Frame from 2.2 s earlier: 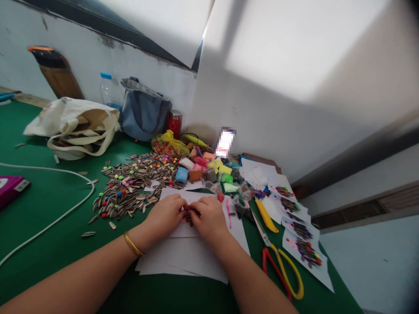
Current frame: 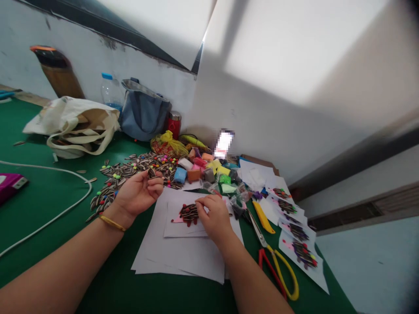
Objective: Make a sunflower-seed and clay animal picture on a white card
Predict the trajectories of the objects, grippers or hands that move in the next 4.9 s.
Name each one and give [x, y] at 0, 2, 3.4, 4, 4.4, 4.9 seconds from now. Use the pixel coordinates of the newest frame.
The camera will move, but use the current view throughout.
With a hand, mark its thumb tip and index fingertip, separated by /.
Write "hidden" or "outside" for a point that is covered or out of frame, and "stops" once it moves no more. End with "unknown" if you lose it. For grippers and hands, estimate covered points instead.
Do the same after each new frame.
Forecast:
green clay in clear plastic bag: [225, 180] [225, 180] [225, 180] [225, 180] [223, 178] [197, 201]
left hand: [154, 172]/[154, 172] [166, 182]/[167, 182] [181, 193]/[174, 201] [182, 198]/[185, 194] [183, 199]/[185, 195] [190, 201]/[190, 197]
right hand: [199, 203]/[194, 204] [212, 178]/[206, 174] [251, 195]/[250, 195] [245, 189]/[244, 187] [224, 179]/[225, 175] [200, 205]/[197, 194]

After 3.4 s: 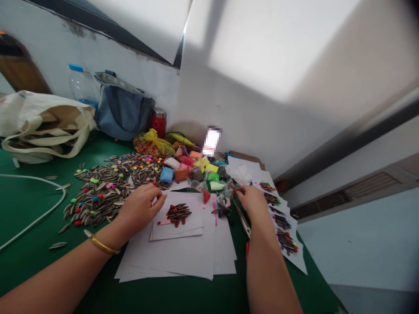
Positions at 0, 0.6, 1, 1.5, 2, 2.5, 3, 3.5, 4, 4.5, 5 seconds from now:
green clay in clear plastic bag: [213, 176] [213, 176] [211, 176] [183, 202] [184, 209] [184, 212] [180, 202] [179, 204] [180, 205] [184, 210] [188, 217]
left hand: [166, 195]/[160, 203] [168, 200]/[171, 196] [169, 201]/[172, 197] [174, 204]/[174, 199] [176, 205]/[170, 206] [178, 209]/[174, 201] [178, 215]/[172, 221] [179, 217]/[171, 225] [179, 217]/[171, 226] [176, 211]/[169, 221] [183, 216]/[175, 220]
right hand: [238, 192]/[238, 192] [233, 186]/[232, 184] [212, 178]/[213, 173] [186, 206]/[183, 195] [188, 212]/[184, 202] [179, 219]/[181, 202] [174, 228]/[184, 220] [175, 222]/[180, 226] [182, 221]/[181, 227] [174, 233]/[185, 200] [182, 220]/[183, 219]

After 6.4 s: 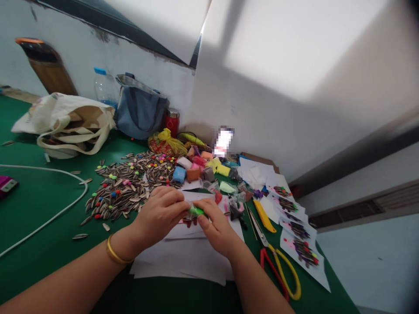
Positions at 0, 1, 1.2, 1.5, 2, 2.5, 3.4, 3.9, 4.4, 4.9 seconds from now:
left hand: [188, 209]/[190, 209] [190, 212]/[194, 208] [191, 215]/[199, 208] [191, 212]/[194, 212] [192, 214]/[191, 218] [191, 214]/[196, 208] [182, 207]/[187, 200] [189, 211]/[192, 210] [184, 208]/[195, 203] [185, 213]/[200, 204]
right hand: [198, 217]/[191, 204] [202, 212]/[199, 205] [201, 212]/[197, 204] [190, 223]/[191, 203] [196, 216]/[191, 208] [197, 216]/[192, 220] [201, 213]/[199, 203] [200, 216]/[196, 202] [201, 215]/[199, 195] [202, 213]/[198, 194]

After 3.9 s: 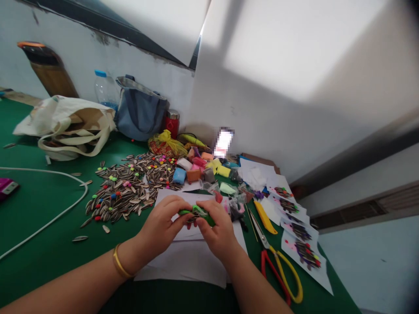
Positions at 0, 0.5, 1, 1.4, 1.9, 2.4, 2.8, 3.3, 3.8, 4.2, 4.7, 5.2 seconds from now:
small green clay piece: hidden hidden hidden hidden hidden hidden hidden hidden [169, 200] [174, 201] [180, 202] [186, 202]
left hand: [189, 213]/[192, 212] [184, 210]/[195, 204] [185, 215]/[200, 206] [186, 214]/[197, 208] [189, 212]/[192, 215] [189, 212]/[193, 211] [189, 213]/[190, 213] [185, 211]/[192, 201] [177, 201]/[182, 192] [188, 213]/[196, 207] [190, 213]/[196, 210] [188, 203]/[188, 195]
right hand: [200, 217]/[196, 204] [201, 217]/[199, 196] [202, 215]/[198, 196] [200, 216]/[197, 197] [197, 219]/[193, 201] [198, 217]/[192, 201] [193, 221]/[187, 204] [202, 210]/[193, 203] [205, 206]/[197, 201] [208, 205]/[198, 197] [201, 212]/[191, 202] [229, 200]/[226, 188]

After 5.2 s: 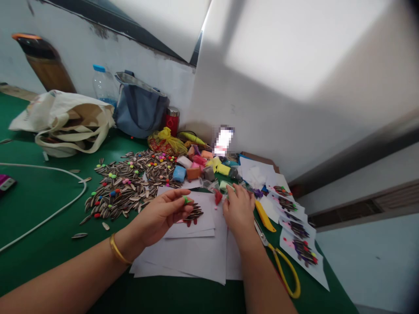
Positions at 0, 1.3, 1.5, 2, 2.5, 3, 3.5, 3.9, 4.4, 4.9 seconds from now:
small green clay piece: [186, 200] [192, 208] [196, 212] [197, 215] [196, 216] [194, 217] [193, 218] [194, 214] stops
left hand: [188, 200]/[188, 193] [195, 206]/[198, 210] [198, 212]/[201, 215] [196, 214]/[194, 204] [166, 187]/[195, 191] [157, 184]/[186, 184] [187, 200]/[196, 199] [195, 210]/[193, 211] [196, 208]/[198, 211] [197, 211]/[195, 211]
right hand: [228, 198]/[226, 187] [205, 208]/[199, 205] [195, 216]/[196, 200] [197, 218]/[192, 207] [179, 229]/[170, 221] [165, 251]/[158, 226] [191, 218]/[194, 208] [194, 217]/[194, 208] [198, 213]/[196, 213] [196, 214]/[194, 212]

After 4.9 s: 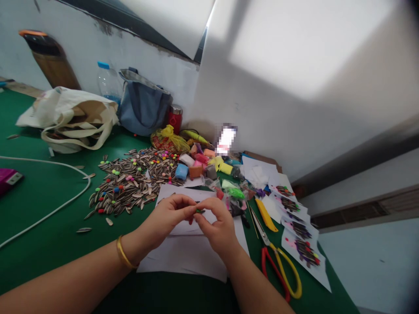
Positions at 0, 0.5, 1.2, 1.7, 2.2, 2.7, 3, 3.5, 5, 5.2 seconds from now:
small green clay piece: [197, 211] [191, 210] [187, 201] [184, 195] [181, 190] [181, 191] [180, 191] [181, 192] hidden hidden
tiny green clay ball: hidden [200, 213] [206, 206] [194, 208] [183, 210] [171, 213] [170, 215] hidden hidden hidden
left hand: [199, 208]/[197, 209] [198, 214]/[200, 210] [195, 202]/[194, 205] [165, 182]/[191, 186] [158, 180]/[186, 183] [159, 179]/[187, 182] [158, 178]/[186, 181] [158, 180]/[186, 182] [191, 199]/[195, 197] [193, 199]/[198, 201]
right hand: [198, 212]/[197, 210] [202, 214]/[198, 212] [206, 208]/[203, 207] [172, 232]/[168, 222] [163, 256]/[162, 219] [168, 242]/[168, 215] [176, 238]/[172, 209] [180, 236]/[165, 218] [203, 199]/[202, 199] [201, 200]/[199, 199]

